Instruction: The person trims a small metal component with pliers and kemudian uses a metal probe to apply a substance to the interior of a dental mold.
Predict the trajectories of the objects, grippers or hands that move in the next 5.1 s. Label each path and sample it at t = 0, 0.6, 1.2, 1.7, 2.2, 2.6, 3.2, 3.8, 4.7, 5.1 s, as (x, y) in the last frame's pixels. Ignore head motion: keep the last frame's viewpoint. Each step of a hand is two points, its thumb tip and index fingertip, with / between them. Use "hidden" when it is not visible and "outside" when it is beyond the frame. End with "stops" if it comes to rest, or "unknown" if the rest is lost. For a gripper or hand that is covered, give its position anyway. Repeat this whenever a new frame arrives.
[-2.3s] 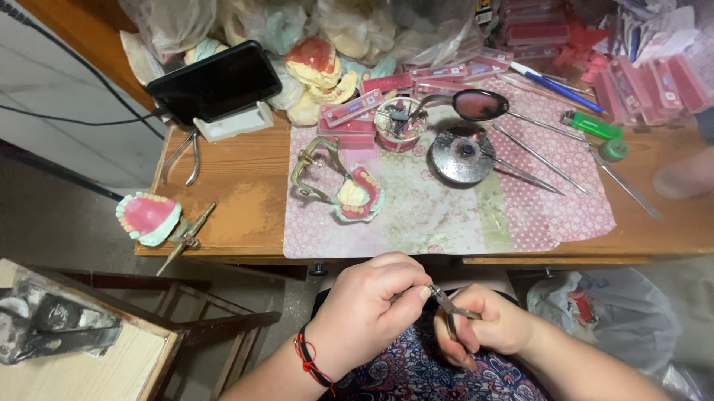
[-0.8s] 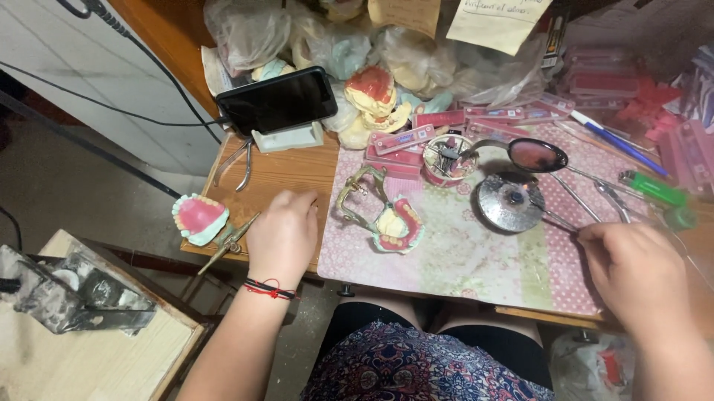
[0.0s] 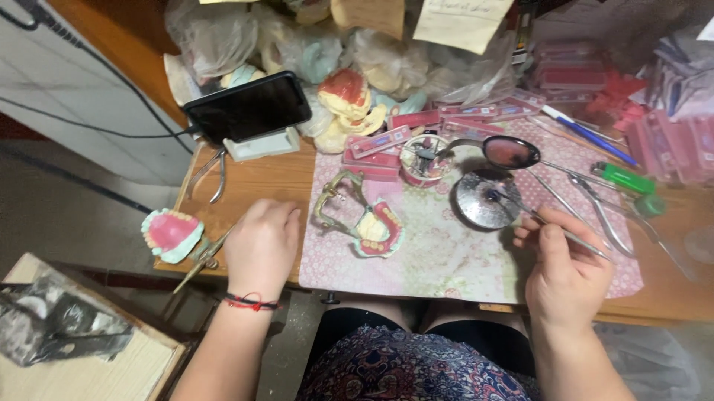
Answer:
metal wax probe: (554, 226) (560, 229) (551, 227) (556, 229) (556, 228) (558, 229) (558, 229) (543, 263) (431, 278) (431, 279)
lower dental mold on brass articulator: (366, 224) (372, 224) (372, 225) (373, 223) (385, 224) stops
left hand: (292, 213)/(295, 208) (366, 256)/(360, 235) (377, 268)/(369, 242) (379, 260)/(373, 242) (398, 257)/(390, 237) (396, 257)/(384, 241) (398, 254)/(390, 229) (401, 252)/(396, 235) stops
right hand: (548, 226)/(544, 214) (557, 225)/(541, 217) (552, 226)/(538, 216) (551, 228)/(539, 217) (553, 228)/(540, 217) (554, 229)/(541, 218) (555, 231)/(542, 217) (523, 259)/(515, 231) (430, 306)/(420, 283) (434, 303)/(422, 285)

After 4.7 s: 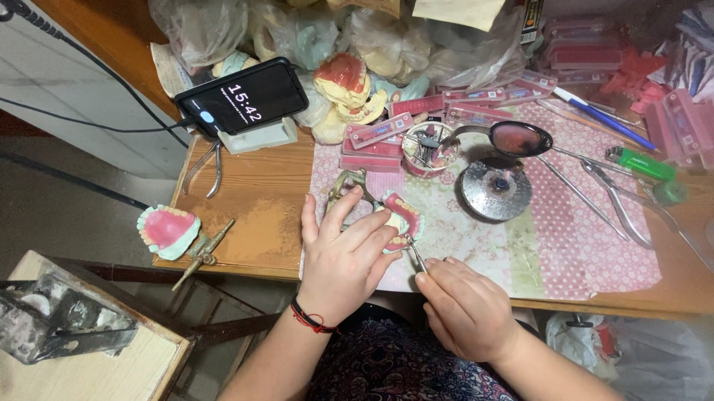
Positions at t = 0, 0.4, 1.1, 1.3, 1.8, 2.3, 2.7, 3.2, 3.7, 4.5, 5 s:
metal wax probe: (430, 276) (430, 278) (526, 281) (588, 227) (554, 219) (570, 223) stops
lower dental mold on brass articulator: (386, 216) (386, 216) (383, 222) (384, 223) (371, 227) (353, 233) stops
small metal component: hidden hidden hidden hidden hidden (289, 210) (316, 223) (360, 243) (420, 272) (444, 227) (439, 224)
left hand: (401, 249)/(393, 231) (401, 249)/(393, 231) (395, 251)/(390, 234) (388, 253)/(382, 234) (387, 258)/(382, 224) (285, 214)/(283, 220) (266, 219)/(274, 215) (268, 215)/(277, 211) (401, 272)/(411, 272) (435, 228)/(443, 221) (432, 223)/(437, 217)
right hand: (430, 304)/(419, 280) (435, 301)/(422, 283) (513, 326)/(507, 245) (581, 242)/(574, 225) (566, 228)/(563, 207) (591, 225)/(583, 217) (592, 229)/(585, 222) (590, 232)/(583, 225) (438, 289)/(430, 270) (475, 223)/(472, 220) (439, 223)/(463, 190)

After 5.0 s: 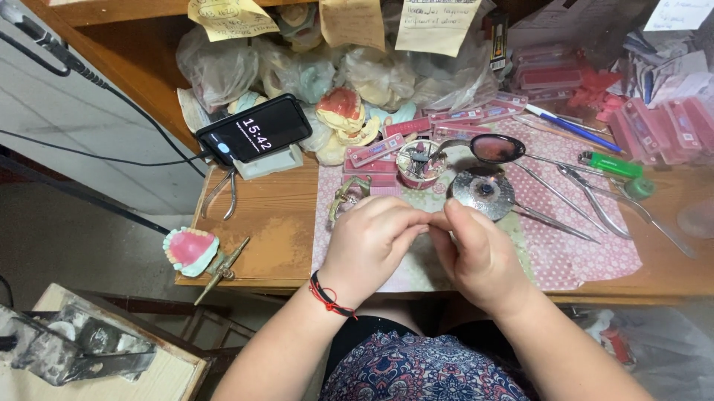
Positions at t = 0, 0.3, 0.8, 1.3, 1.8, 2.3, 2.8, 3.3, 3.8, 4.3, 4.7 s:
lower dental mold on brass articulator: (355, 197) (355, 197) (355, 197) (383, 219) stops
small metal component: (431, 224) (429, 238) (423, 288) (406, 248) (404, 246) hidden hidden hidden hidden hidden hidden
left hand: (424, 222)/(427, 217) (425, 228)/(426, 221) (421, 279)/(417, 278) (395, 253)/(395, 240) (400, 248)/(397, 239) (400, 248)/(399, 240) (399, 249)/(399, 241) (398, 246)/(398, 240) (402, 247)/(397, 239) (390, 244)/(388, 229) (392, 247)/(386, 227)
right hand: (431, 225)/(447, 191) (434, 241)/(454, 200) (427, 287)/(426, 290) (413, 250)/(418, 257) (415, 246)/(419, 254) (408, 250)/(406, 228) (408, 247)/(404, 229) (407, 247)/(403, 231) (407, 249)/(403, 234) (410, 249)/(412, 232) (407, 245)/(403, 235)

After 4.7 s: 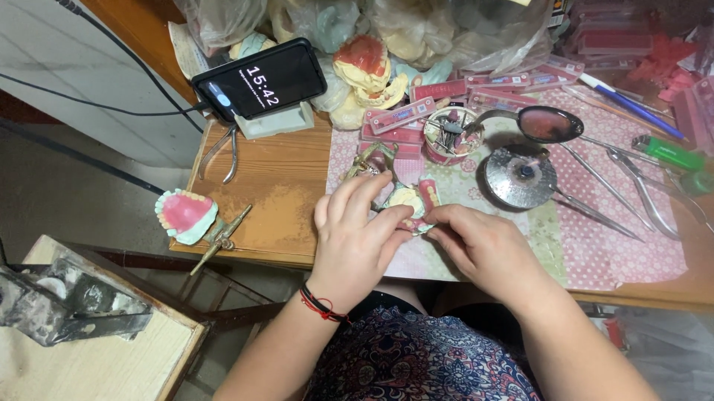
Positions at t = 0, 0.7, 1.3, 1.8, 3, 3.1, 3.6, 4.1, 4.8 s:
metal wax probe: (596, 215) (596, 215) (584, 212) (604, 217) (545, 230) stops
lower dental mold on brass articulator: (404, 199) (403, 201) (397, 200) (444, 223) (437, 214) stops
left hand: (413, 234)/(408, 211) (421, 233)/(406, 212) (413, 237)/(403, 222) (460, 258)/(449, 258) (473, 259)/(456, 234) stops
right hand: (428, 232)/(425, 220) (430, 233)/(425, 221) (583, 222)/(597, 209) (621, 222)/(603, 220) (524, 232)/(517, 234) stops

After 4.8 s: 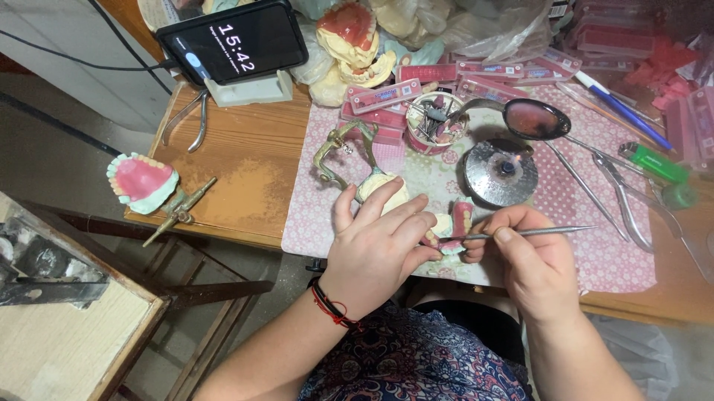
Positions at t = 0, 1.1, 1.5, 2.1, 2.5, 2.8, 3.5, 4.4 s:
metal wax probe: (521, 232) (521, 230) (517, 231) (518, 231) (518, 230) (517, 233) (572, 243) (560, 211)
lower dental mold on brass articulator: (406, 204) (405, 204) (404, 204) (403, 204) (403, 203) (403, 205) (405, 208) (378, 190)
left hand: (443, 249)/(429, 227) (444, 257)/(430, 224) (444, 254)/(429, 224) (443, 256)/(429, 228) (442, 254)/(429, 229) (442, 253)/(429, 230) (423, 250)/(434, 226) (375, 221)/(372, 207)
right hand: (499, 231)/(492, 234) (501, 229)/(493, 230) (499, 229)/(491, 230) (499, 229)/(492, 229) (498, 230)/(491, 233) (497, 230)/(490, 236) (556, 309)/(559, 211) (571, 228)/(573, 209)

